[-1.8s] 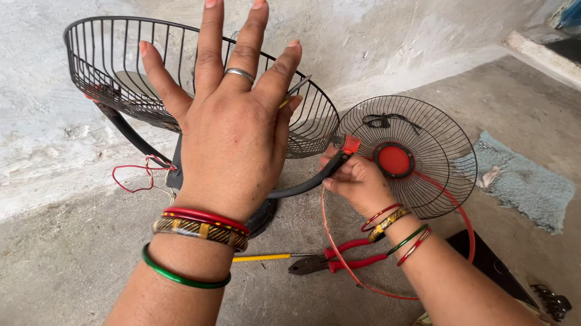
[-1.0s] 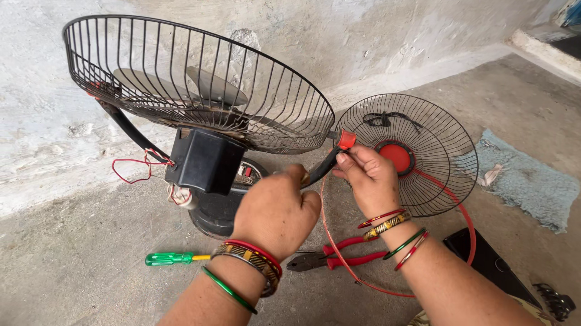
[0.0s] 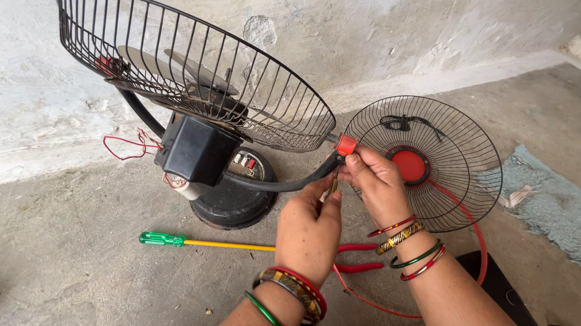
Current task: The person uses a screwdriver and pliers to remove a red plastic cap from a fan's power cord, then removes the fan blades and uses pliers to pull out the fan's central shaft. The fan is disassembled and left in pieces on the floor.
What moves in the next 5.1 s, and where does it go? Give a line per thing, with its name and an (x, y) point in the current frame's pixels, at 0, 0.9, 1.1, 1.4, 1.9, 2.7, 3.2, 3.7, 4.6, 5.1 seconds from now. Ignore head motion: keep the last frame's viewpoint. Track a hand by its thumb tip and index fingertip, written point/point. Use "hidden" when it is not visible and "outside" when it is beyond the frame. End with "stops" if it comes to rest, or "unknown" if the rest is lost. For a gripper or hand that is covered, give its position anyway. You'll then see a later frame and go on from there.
small amber tester screwdriver: (330, 190) (332, 193) (332, 190) (333, 190) (321, 229) (324, 190) (314, 232) (325, 203) (321, 233) (326, 199)
left hand: (336, 195)/(332, 179) (339, 198)/(336, 177) (338, 194)/(335, 175) (338, 194)/(337, 175) (324, 199)/(333, 209) (315, 221)/(316, 189) (314, 195)/(336, 195) (336, 204)/(333, 196) (320, 205)/(340, 204) (330, 207)/(334, 196)
right hand: (352, 157)/(338, 146) (345, 165)/(334, 149) (345, 163)/(334, 148) (345, 165)/(334, 151) (343, 174)/(330, 162) (343, 175)/(334, 163) (341, 174)/(333, 161) (343, 174)/(332, 161) (346, 172)/(334, 158) (347, 171)/(338, 157)

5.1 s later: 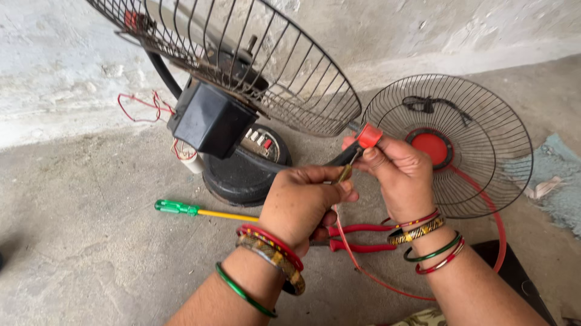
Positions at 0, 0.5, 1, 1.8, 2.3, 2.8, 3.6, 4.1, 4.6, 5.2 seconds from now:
black table fan: (220, 98) (226, 107) (229, 98) (220, 102) (220, 92) (211, 79) (211, 77) (210, 77) (209, 79) (209, 92)
small amber tester screwdriver: (343, 177) (340, 169) (342, 187) (344, 194) (336, 188) (328, 162) (326, 160) (327, 160) (326, 161) (318, 201)
left hand: (347, 185)/(351, 175) (341, 178)/(342, 164) (342, 183)/(357, 172) (341, 195)/(354, 177) (331, 183)/(347, 166) (325, 169)/(338, 155) (324, 169)/(335, 148) (330, 172)/(332, 149) (329, 170)/(333, 150) (325, 179)/(342, 184)
right hand: (366, 149)/(357, 135) (366, 144)/(358, 131) (368, 150)/(359, 135) (365, 152)/(355, 137) (361, 133)/(344, 125) (357, 117)/(338, 111) (354, 116)/(336, 111) (351, 116)/(335, 112) (353, 119)/(335, 115) (351, 147)/(333, 139)

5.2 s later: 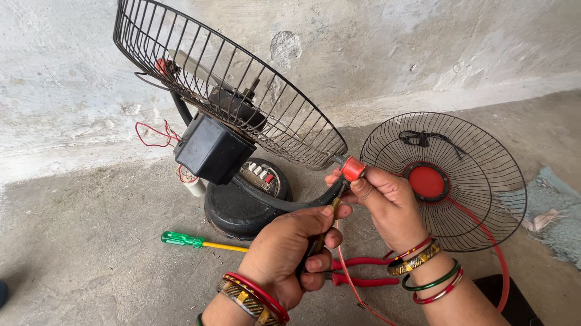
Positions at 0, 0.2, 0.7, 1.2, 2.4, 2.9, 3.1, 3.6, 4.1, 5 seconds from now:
black table fan: (223, 129) (225, 128) (226, 131) (232, 134) (231, 145) (242, 145) stops
small amber tester screwdriver: (322, 231) (330, 215) (335, 203) (338, 200) (330, 221) (334, 242) (293, 243) (272, 263) hidden hidden
red-handled pliers: (343, 272) (343, 272) (343, 272) (343, 272) (343, 272) (343, 272) (343, 272) (341, 257) (360, 266) hidden
left hand: (329, 210)/(346, 214) (329, 210)/(345, 214) (333, 216)/(334, 197) (320, 217)/(331, 200) (333, 227)/(336, 216) (330, 248)/(335, 243) (284, 249)/(289, 244) (263, 264)/(263, 257) (306, 241)/(318, 233) (308, 229)/(302, 202)
right hand: (354, 179)/(337, 170) (358, 178)/(340, 170) (360, 180)/(345, 170) (363, 181)/(348, 172) (356, 204)/(345, 185) (348, 223)/(349, 224) (350, 234)/(345, 227) (314, 278)/(315, 261) (349, 255)/(337, 232) (367, 221)/(351, 197)

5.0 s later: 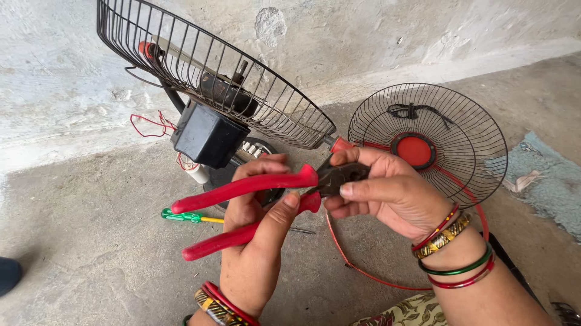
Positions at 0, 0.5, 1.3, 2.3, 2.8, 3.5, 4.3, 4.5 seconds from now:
red-handled pliers: (295, 192) (296, 210) (284, 241) (317, 231) (318, 228) (308, 220) (318, 229) (315, 222)
left hand: (287, 194)/(283, 170) (311, 262)/(311, 172) (291, 244)/(282, 201) (306, 250)/(293, 254) (313, 223)/(311, 250) (287, 209)/(327, 256) (298, 268)/(352, 262) (294, 256)/(349, 255)
right hand: (348, 187)/(333, 166) (344, 194)/(327, 194) (347, 216)/(345, 228) (330, 202)/(318, 207) (335, 198)/(325, 205) (364, 174)/(357, 180) (337, 222)/(328, 228) (334, 213)/(328, 221)

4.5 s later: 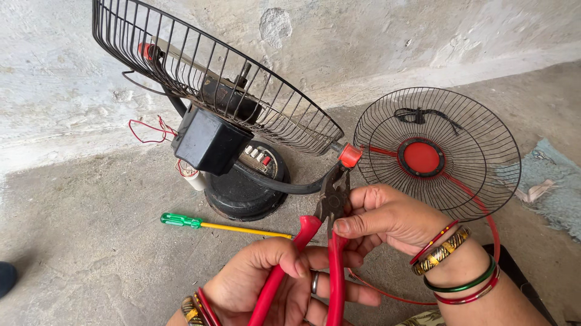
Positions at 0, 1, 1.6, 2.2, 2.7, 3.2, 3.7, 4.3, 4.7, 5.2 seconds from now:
black table fan: (216, 121) (213, 123) (213, 124) (211, 121) (215, 120) (213, 119) (205, 119) (232, 116) (225, 115) (220, 115)
red-handled pliers: (323, 235) (317, 236) (322, 243) (314, 232) (304, 259) (285, 247) stops
left hand: (299, 269)/(357, 268) (294, 257)/(365, 265) (301, 284)/(346, 276) (284, 262)/(370, 263) (290, 287)/(291, 271) (272, 250)/(280, 241) (325, 147)/(348, 117) (280, 127)/(287, 125) (268, 139)/(287, 124) (276, 149)/(287, 141)
right hand: (340, 222)/(333, 229) (370, 149)/(358, 153) (360, 160)/(348, 161) (361, 153)/(346, 154) (358, 167)/(336, 157) (372, 156)/(347, 157) (374, 155)/(339, 155) (342, 173)/(314, 163) (341, 172)/(312, 164) (329, 185)/(315, 169)

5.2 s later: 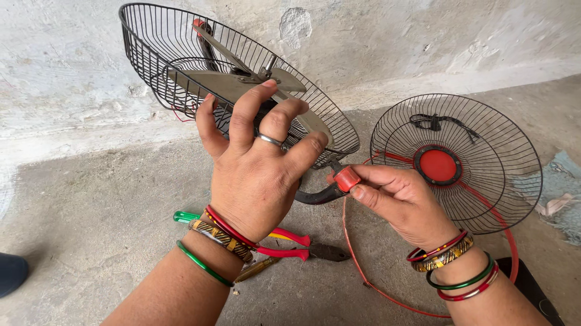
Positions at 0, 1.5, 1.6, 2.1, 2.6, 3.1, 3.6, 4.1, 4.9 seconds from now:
black table fan: (250, 118) (261, 114) (263, 112) (277, 110) (288, 112) (287, 109) (274, 101) (277, 106) (286, 111)
gray metal fan blades: (259, 83) (259, 83) (259, 83) (273, 110) (254, 125) (281, 122) (266, 109) (268, 111) (263, 112)
left hand: (305, 155)/(317, 146) (207, 150)/(176, 81) (199, 148)/(178, 68) (178, 122)/(190, 54) (175, 130)/(187, 48) (178, 137)/(186, 58) (204, 99)/outside (212, 82)/(192, 21) (217, 102)/(197, 6)
right hand: (355, 192)/(339, 174) (330, 152)/(378, 91) (323, 152)/(381, 87) (310, 161)/(318, 127) (315, 109)/(336, 41) (330, 135)/(337, 102) (313, 142)/(342, 70) (306, 141)/(333, 87) (302, 151)/(325, 94)

